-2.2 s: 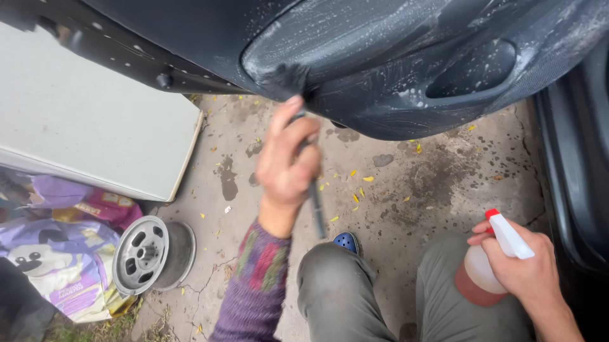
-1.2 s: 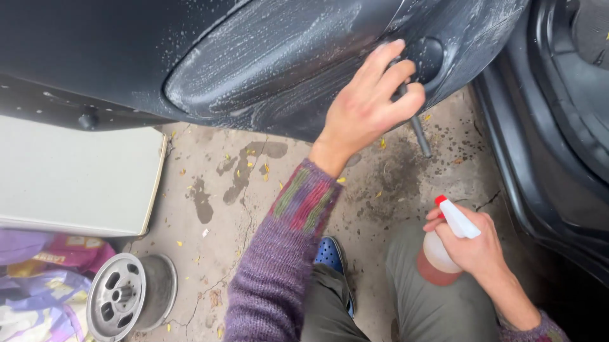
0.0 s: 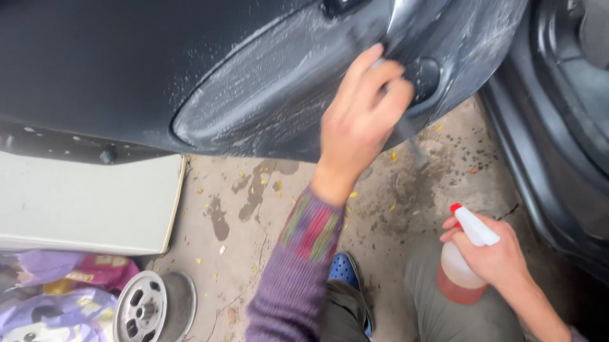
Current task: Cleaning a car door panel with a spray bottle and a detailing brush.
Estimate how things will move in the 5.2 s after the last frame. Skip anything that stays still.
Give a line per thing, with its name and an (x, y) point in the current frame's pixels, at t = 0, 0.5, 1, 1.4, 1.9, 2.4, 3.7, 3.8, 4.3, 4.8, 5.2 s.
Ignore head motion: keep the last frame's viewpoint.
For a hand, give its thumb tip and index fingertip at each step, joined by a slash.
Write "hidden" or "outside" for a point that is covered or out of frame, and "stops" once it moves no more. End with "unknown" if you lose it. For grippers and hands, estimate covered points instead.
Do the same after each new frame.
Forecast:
black detailing brush: (392, 100) (415, 85) (385, 49) (349, 84) (310, 121) (276, 154) outside (327, 6) outside outside outside
spray bottle with red nozzle: (464, 258) (459, 269) (456, 265) (457, 267) (451, 261) (453, 260) (481, 230) (498, 247) (538, 322) (568, 287) (571, 289)
left hand: (391, 88)/(401, 85) (409, 82)/(427, 74) (366, 70)/(368, 49) (366, 75)/(370, 60) (387, 75)/(397, 59) (286, 143)/(280, 139) outside (334, 6)/outside outside outside outside
right hand: (455, 240)/(447, 233) (442, 245)/(436, 240) (446, 247)/(440, 241) (447, 243)/(438, 238) (451, 241)/(440, 236) (455, 238)/(444, 229) (464, 226)/(465, 219) (478, 245)/(479, 237) (497, 305)/(504, 292) (517, 267)/(525, 260) (530, 274)/(540, 263)

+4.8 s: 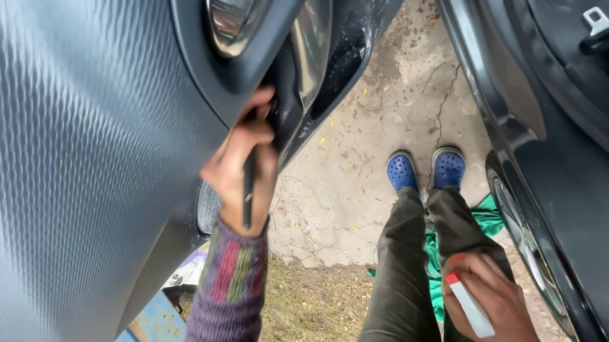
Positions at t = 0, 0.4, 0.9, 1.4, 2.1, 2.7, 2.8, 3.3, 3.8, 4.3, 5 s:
black detailing brush: (250, 157) (228, 141) (243, 161) (228, 161) (230, 146) (275, 135) (227, 131) (231, 161) (264, 139) (259, 146) (234, 191)
spray bottle with red nozzle: (466, 296) (469, 294) (479, 293) (485, 288) (486, 292) (484, 286) (485, 290) (486, 284) (486, 275) (488, 278) (489, 284)
left hand: (265, 122)/(271, 130) (255, 114)/(260, 121) (242, 137)/(251, 142) (254, 125)/(253, 133) (260, 107)/(259, 123) (272, 103)/(277, 112) (265, 101)/(269, 110) (260, 124)/(257, 141) (271, 111)/(274, 128) (272, 117)/(279, 130) (255, 162)/(254, 176)
right hand: (441, 285)/(446, 275) (449, 284)/(455, 274) (458, 282)/(461, 273) (463, 280)/(469, 271) (465, 280)/(469, 274) (464, 274)/(470, 269) (464, 275)/(472, 272) (466, 280)/(470, 273) (469, 277)/(475, 270) (471, 271)/(476, 266) (473, 276)/(476, 271)

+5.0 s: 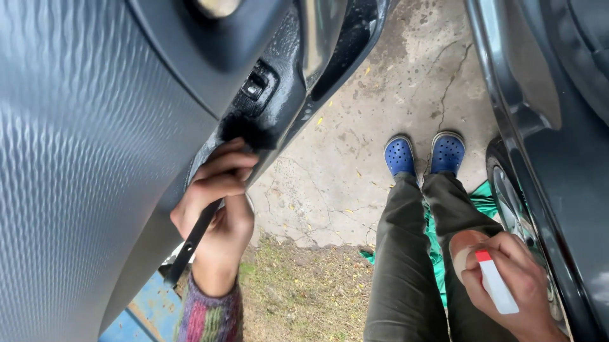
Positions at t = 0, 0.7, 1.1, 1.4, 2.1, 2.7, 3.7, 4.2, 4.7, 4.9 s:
black detailing brush: (215, 199) (300, 164) (305, 229) (342, 303) (340, 269) (299, 125) (278, 57) (316, 162) (354, 43) (340, 51)
spray bottle with red nozzle: (485, 272) (486, 270) (430, 271) (334, 205) (392, 57) (414, 103) (463, 186) (474, 192) (538, 173) (529, 168)
left hand: (238, 164)/(237, 182) (313, 150)/(303, 169) (317, 232)/(319, 237) (355, 283)/(354, 301) (350, 268)/(347, 262) (313, 116)/(309, 157) (290, 54)/(286, 104) (348, 176)/(351, 195) (369, 63)/(374, 64) (360, 69)/(369, 76)
right hand: (470, 264)/(472, 259) (471, 264)/(473, 259) (411, 262)/(412, 256) (329, 201)/(333, 188) (405, 72)/(418, 30) (412, 100)/(419, 71) (443, 175)/(449, 158) (454, 175)/(457, 164) (515, 151)/(522, 148) (503, 152)/(513, 148)

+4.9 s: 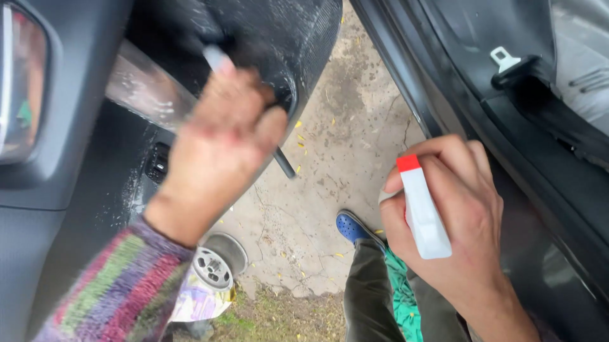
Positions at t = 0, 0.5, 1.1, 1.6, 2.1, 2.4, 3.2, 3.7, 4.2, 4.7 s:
black detailing brush: (243, 100) (261, 138) (263, 109) (228, 96) (250, 53) (252, 69) (269, 119) (308, 127) (310, 167) (236, 169)
spray bottle with red nozzle: (419, 209) (420, 214) (430, 206) (439, 207) (433, 212) (447, 208) (444, 202) (443, 212) (433, 220) (420, 221)
left hand: (266, 115)/(277, 121) (257, 133)/(279, 139) (250, 122)/(267, 117) (258, 108)/(262, 119) (284, 71)/(277, 54) (268, 69)/(259, 75) (267, 114)/(282, 82) (305, 134)/(316, 122) (318, 175)/(318, 178) (258, 151)/(258, 177)
right hand: (398, 192)/(397, 187) (398, 195)/(398, 189) (409, 187)/(409, 182) (415, 192)/(416, 188) (411, 196)/(412, 193) (424, 191)/(425, 187) (425, 179)/(420, 177) (422, 196)/(415, 194) (420, 208)/(414, 202) (409, 209)/(404, 210)

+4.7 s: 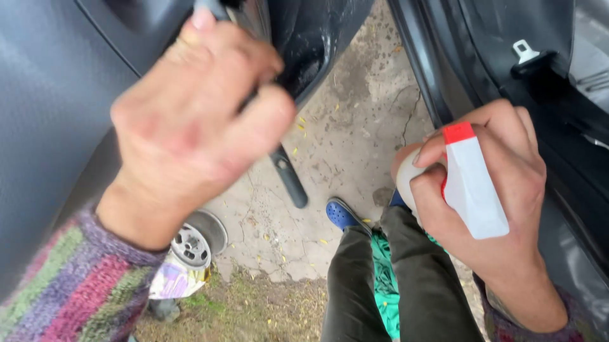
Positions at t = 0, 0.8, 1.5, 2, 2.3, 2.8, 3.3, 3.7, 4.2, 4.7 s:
black detailing brush: (247, 95) (328, 243) outside outside outside outside outside outside (225, 295) (215, 264)
spray bottle with red nozzle: (447, 182) (401, 222) (377, 134) (364, 150) (331, 161) (316, 227) (337, 223) (295, 232) (288, 245) (309, 226)
left hand: (276, 79)/(273, 108) (319, 260)/(336, 249) outside outside outside outside outside outside (235, 302)/(215, 296) (231, 266)/(216, 271)
right hand: (434, 170)/(432, 168) (391, 210)/(383, 203) (357, 88)/(372, 93) (316, 129)/(330, 123) (294, 159)/(313, 149) (273, 230)/(288, 219) (296, 214)/(310, 205) (247, 228)/(265, 216) (253, 240)/(267, 231) (272, 224)/(280, 205)

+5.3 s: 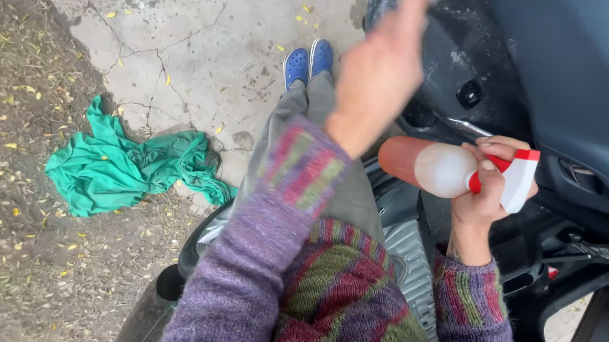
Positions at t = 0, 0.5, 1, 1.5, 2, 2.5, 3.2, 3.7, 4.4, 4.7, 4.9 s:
black detailing brush: (446, 26) (440, 33) hidden hidden hidden (458, 93) (450, 93) (475, 123) (485, 136) (495, 111) (487, 86)
spray bottle with red nozzle: (451, 171) (447, 172) (440, 169) (446, 173) (455, 176) (473, 203) (478, 214) (476, 217) (467, 213) (461, 208) (458, 209)
left hand: (401, 29)/(408, 10) (400, 58)/(413, 28) unknown
right hand: (493, 162)/(484, 156) (480, 172)/(479, 154) (476, 168)/(479, 153) (475, 166)/(476, 150) (488, 174)/(490, 159) (505, 203)/(504, 186) (513, 213)/(510, 196) (509, 216)/(511, 201) (495, 213)/(496, 201) (490, 208)/(491, 198) (487, 211)/(488, 201)

